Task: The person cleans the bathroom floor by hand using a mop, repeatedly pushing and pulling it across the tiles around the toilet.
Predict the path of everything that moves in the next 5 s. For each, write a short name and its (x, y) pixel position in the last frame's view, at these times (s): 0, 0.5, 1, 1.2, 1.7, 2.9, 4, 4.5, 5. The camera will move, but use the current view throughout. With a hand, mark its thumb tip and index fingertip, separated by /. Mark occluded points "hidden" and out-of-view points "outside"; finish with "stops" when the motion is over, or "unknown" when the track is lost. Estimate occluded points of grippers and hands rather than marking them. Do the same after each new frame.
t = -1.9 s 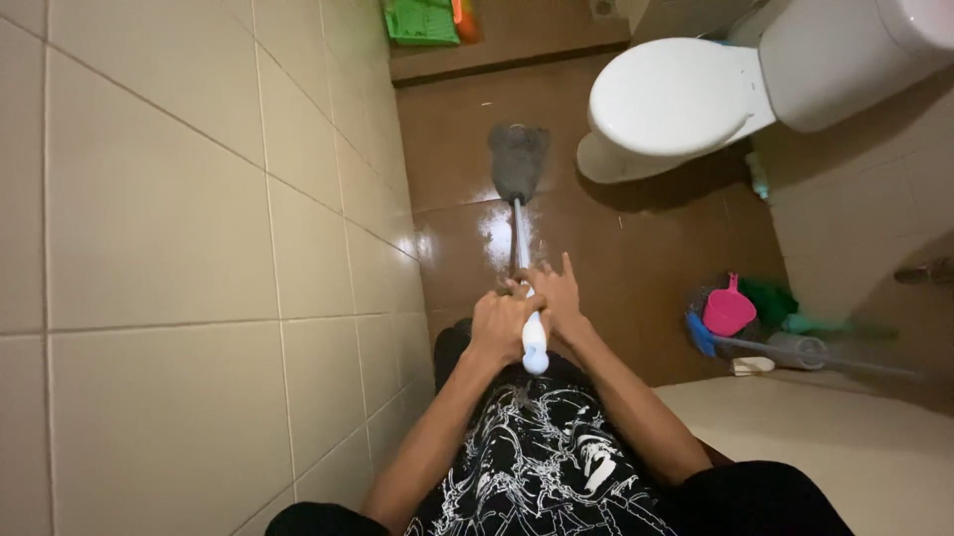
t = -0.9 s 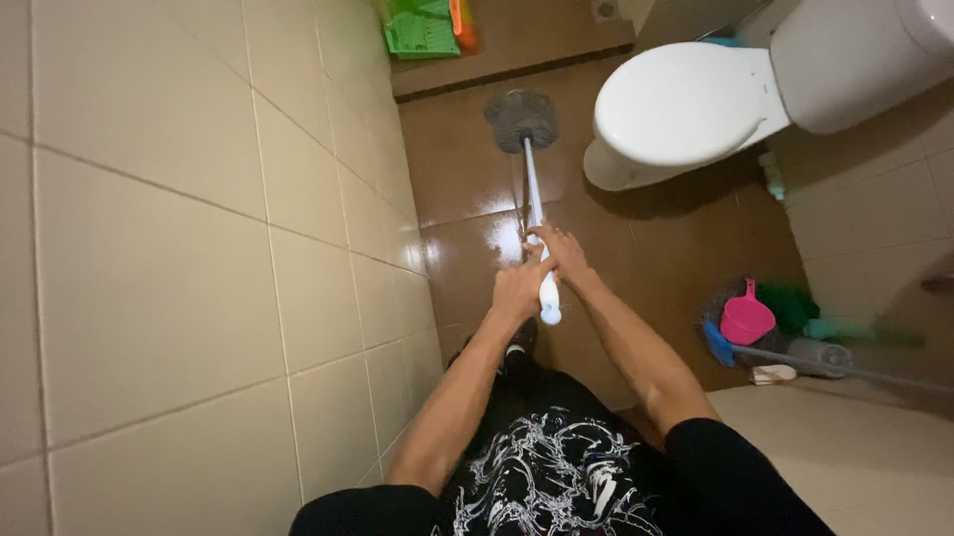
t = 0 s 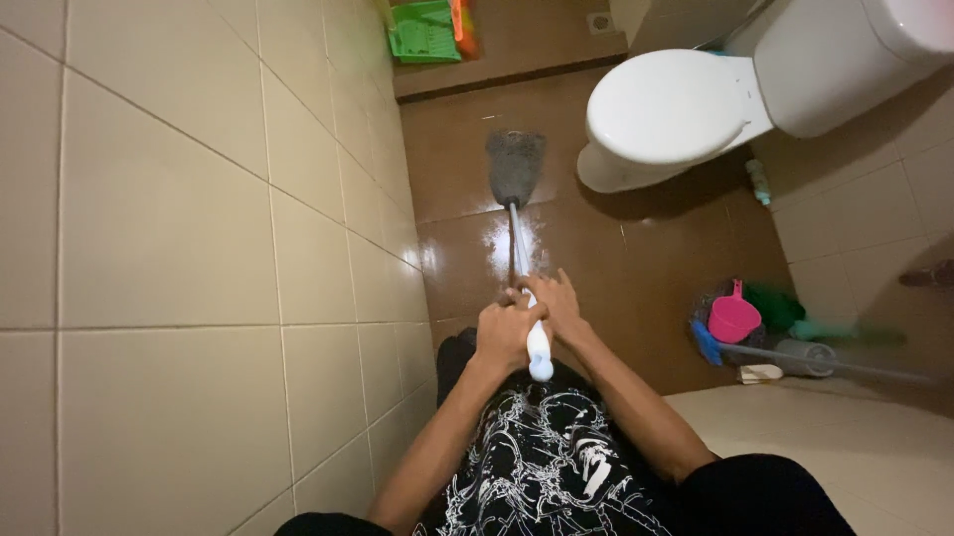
mop with grey head and pale blue handle: (517, 235) (520, 201) (519, 164) (508, 177) (499, 231) (506, 155) (491, 242) (489, 178) (486, 184)
left hand: (547, 327)/(542, 318) (546, 294)/(542, 288) (538, 251)/(535, 235) (537, 263)/(534, 253) (534, 313)/(530, 306) (535, 226)/(531, 219) (528, 315)/(521, 312) (523, 256)/(519, 247) (520, 258)/(518, 252)
right hand: (511, 296)/(519, 289) (515, 271)/(519, 256) (520, 231)/(517, 212) (521, 234)/(512, 225) (498, 288)/(507, 285) (513, 212)/(509, 201) (505, 308)/(499, 292) (501, 247)/(497, 235) (487, 241)/(496, 237)

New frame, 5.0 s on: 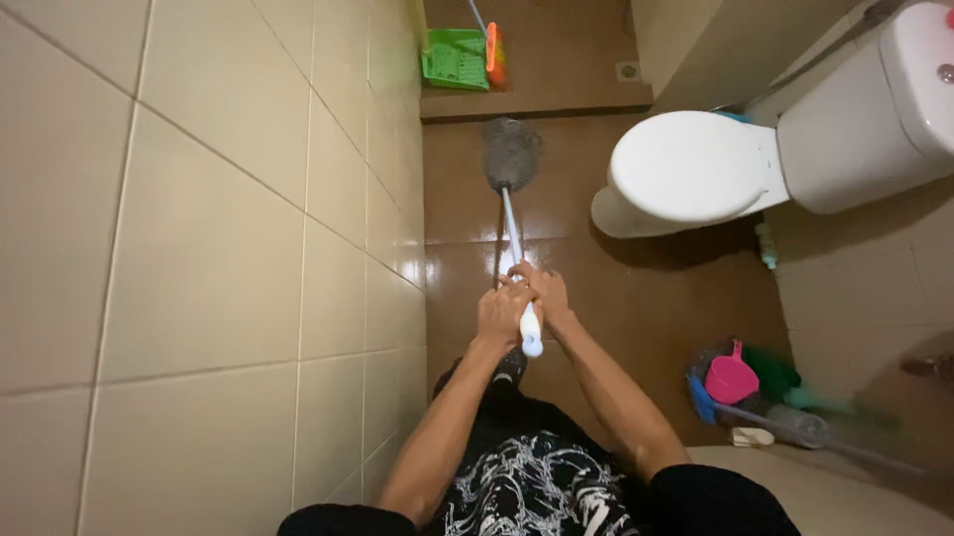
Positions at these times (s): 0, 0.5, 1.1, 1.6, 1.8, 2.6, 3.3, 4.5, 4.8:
mop with grey head and pale blue handle: (511, 225) (526, 289) (531, 258) (539, 230) (538, 244) (542, 273) (538, 245) (530, 168) (534, 216)
left hand: (537, 304)/(536, 297) (553, 364)/(547, 362) (551, 330)/(548, 326) (557, 313)/(554, 301) (560, 342)/(552, 314) (584, 415)/(588, 399) (571, 333)/(564, 325) (549, 253)/(549, 234) (549, 308)/(550, 291)
right hand: (503, 281)/(513, 277) (517, 341)/(523, 335) (526, 314)/(523, 304) (537, 278)/(535, 266) (530, 309)/(532, 297) (525, 329)/(530, 319) (531, 304)/(530, 294) (523, 223)/(525, 207) (524, 269)/(526, 255)

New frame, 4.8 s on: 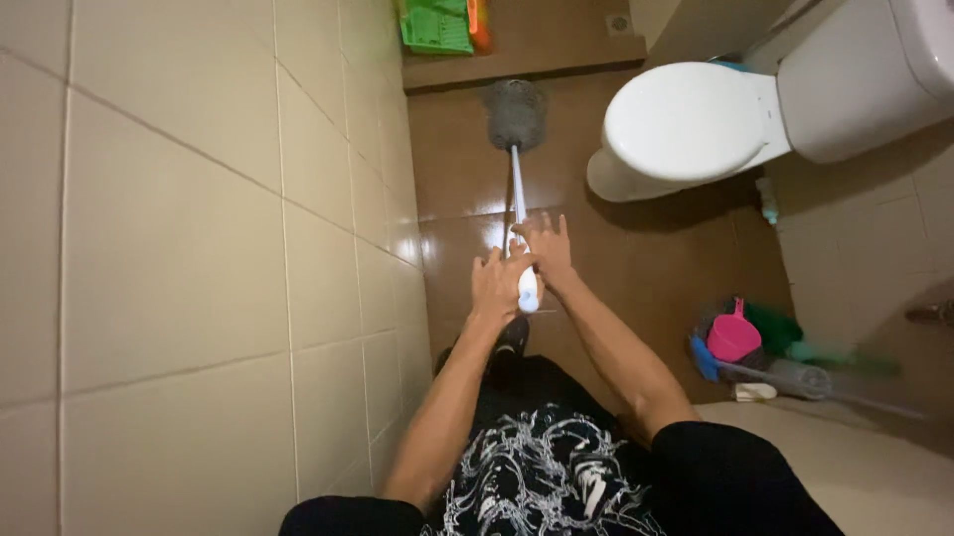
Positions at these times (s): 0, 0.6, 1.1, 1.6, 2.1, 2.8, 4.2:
mop with grey head and pale blue handle: (519, 183) (517, 242) (523, 208) (525, 225) (525, 254) stops
left hand: (537, 277)/(538, 259) (552, 356)/(547, 340) (552, 314)/(551, 294) (555, 328)/(547, 314) (558, 344)/(547, 335) (543, 317)/(541, 304) (546, 277)/(539, 273)
right hand: (513, 240)/(514, 225) (518, 313)/(516, 292) (524, 276)/(524, 253) (521, 282)/(522, 272) (517, 310)/(518, 297) (516, 299)/(513, 283) (514, 286)/(514, 275)

